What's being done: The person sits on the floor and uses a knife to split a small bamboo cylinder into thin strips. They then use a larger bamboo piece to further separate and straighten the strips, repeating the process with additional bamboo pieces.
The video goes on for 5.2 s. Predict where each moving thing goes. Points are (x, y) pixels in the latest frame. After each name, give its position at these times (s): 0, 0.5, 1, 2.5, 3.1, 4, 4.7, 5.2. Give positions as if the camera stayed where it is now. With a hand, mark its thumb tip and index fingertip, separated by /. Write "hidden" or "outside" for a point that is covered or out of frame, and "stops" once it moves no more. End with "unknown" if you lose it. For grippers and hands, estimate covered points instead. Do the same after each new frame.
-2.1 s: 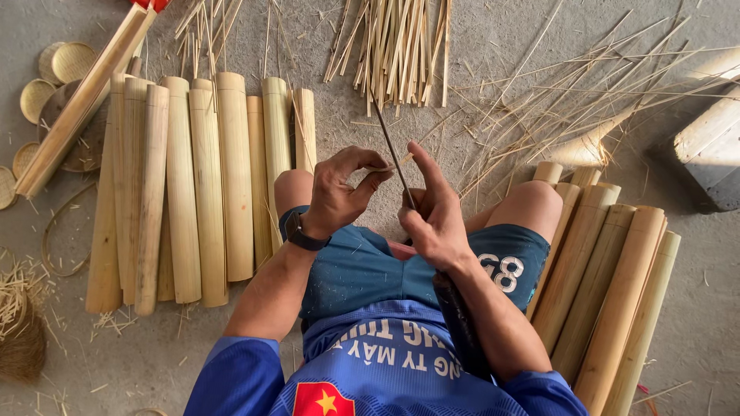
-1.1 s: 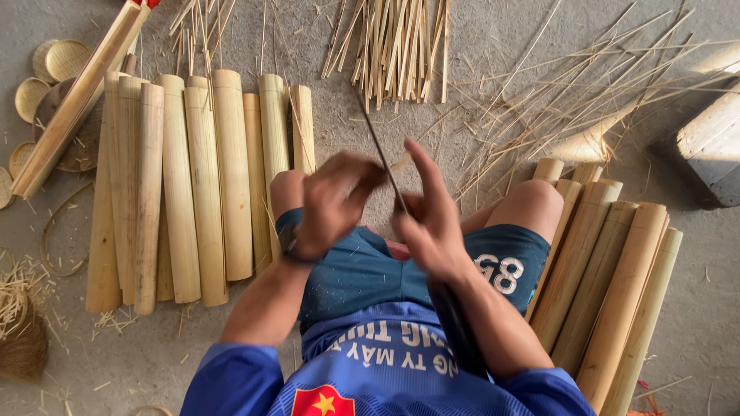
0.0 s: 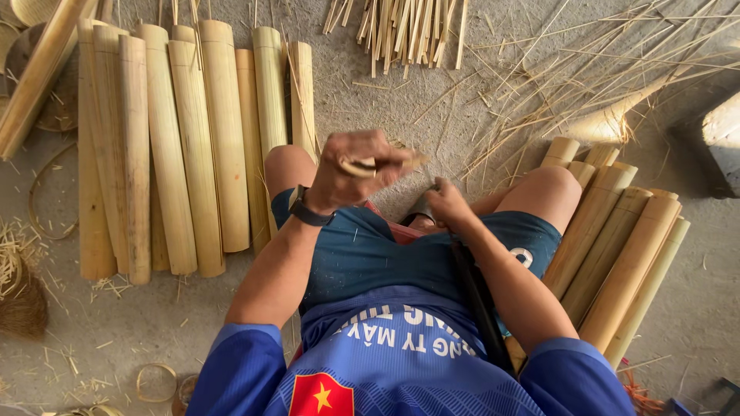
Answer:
long knife with black handle: (458, 252) (477, 252) (445, 258) (444, 255) (428, 245) (438, 247) stops
pale bamboo slat: (368, 168) (391, 163) (396, 170) (418, 171) (405, 140) (401, 151) stops
left hand: (407, 171)/(407, 163) (406, 171)/(400, 163) (408, 170)/(402, 164) (413, 174)/(415, 162) (408, 148)/(404, 144) (405, 157)/(409, 145) stops
right hand: (429, 192)/(434, 176) (463, 209)/(447, 167) (424, 232)/(431, 157) (424, 232)/(446, 149) (410, 201)/(434, 134) (422, 215)/(431, 146) (425, 219)/(431, 148) (426, 223)/(432, 148)

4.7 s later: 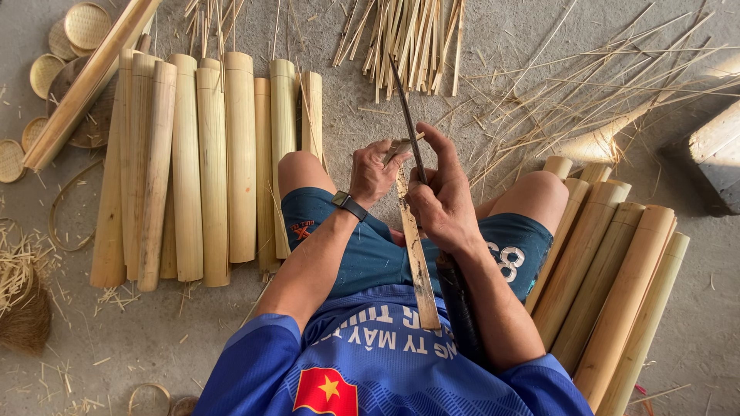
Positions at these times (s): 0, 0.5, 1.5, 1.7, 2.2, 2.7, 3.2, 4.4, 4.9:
long knife with black handle: (432, 214) (434, 215) (437, 225) (453, 211) (442, 214) (442, 213) (432, 232) (522, 227) (539, 230)
pale bamboo slat: (401, 148) (401, 148) (405, 141) (397, 145) (400, 148) (402, 149) (397, 154) (375, 122) (366, 130)
thin bamboo sliver: hidden hidden hidden hidden hidden hidden (444, 128) (570, 122) (581, 123)
left hand: (408, 152)/(409, 144) (408, 152)/(409, 145) (402, 156)/(401, 145) (400, 156)/(402, 148) (402, 159)/(402, 148) (403, 159)/(402, 149) (394, 158)/(393, 138) (385, 113)/(382, 108) (364, 127)/(364, 117)
right hand: (420, 188)/(423, 125) (421, 191)/(424, 125) (417, 188)/(429, 125) (432, 189)/(433, 124) (424, 185)/(426, 126) (425, 185)/(425, 125) (412, 186)/(413, 145) (514, 148)/(519, 144) (527, 158)/(524, 140)

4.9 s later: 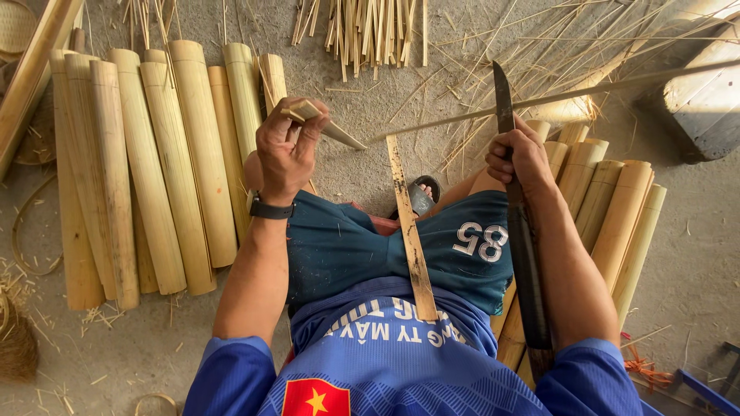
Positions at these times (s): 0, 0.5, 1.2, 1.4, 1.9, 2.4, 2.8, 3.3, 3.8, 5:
long knife with black handle: (517, 213) (531, 203) (390, 47) (413, 116) (404, 119) (453, 79) (407, 70) (433, 52) (492, 76) (711, 144)
pale bamboo slat: (326, 125) (332, 164) (340, 189) (326, 166) (354, 138) (335, 131) (357, 122) (336, 115) (231, 78) (436, 37)
thin bamboo sliver: (555, 98) (561, 81) hidden hidden hidden hidden hidden hidden hidden hidden
split bamboo strips: hidden hidden hidden hidden hidden (398, 124) (375, 120) (389, 108) (416, 112) hidden
left hand: (324, 121)/(322, 111) (341, 169)/(336, 167) (350, 189)/(345, 182) (336, 164)/(327, 157) (374, 136)/(373, 128) (340, 114)/(333, 107) (358, 93)/(353, 97) (319, 103)/(316, 102) (201, 61)/(197, 67) (376, 119)/(373, 120)
right hand: (501, 139)/(497, 120) (519, 126)/(513, 106) outside (341, 48)/(319, 37) (382, 122)/(393, 122) (427, 82)/(428, 78) (395, 67)/(404, 73) (429, 50)/(429, 61) (462, 54)/(463, 62) outside

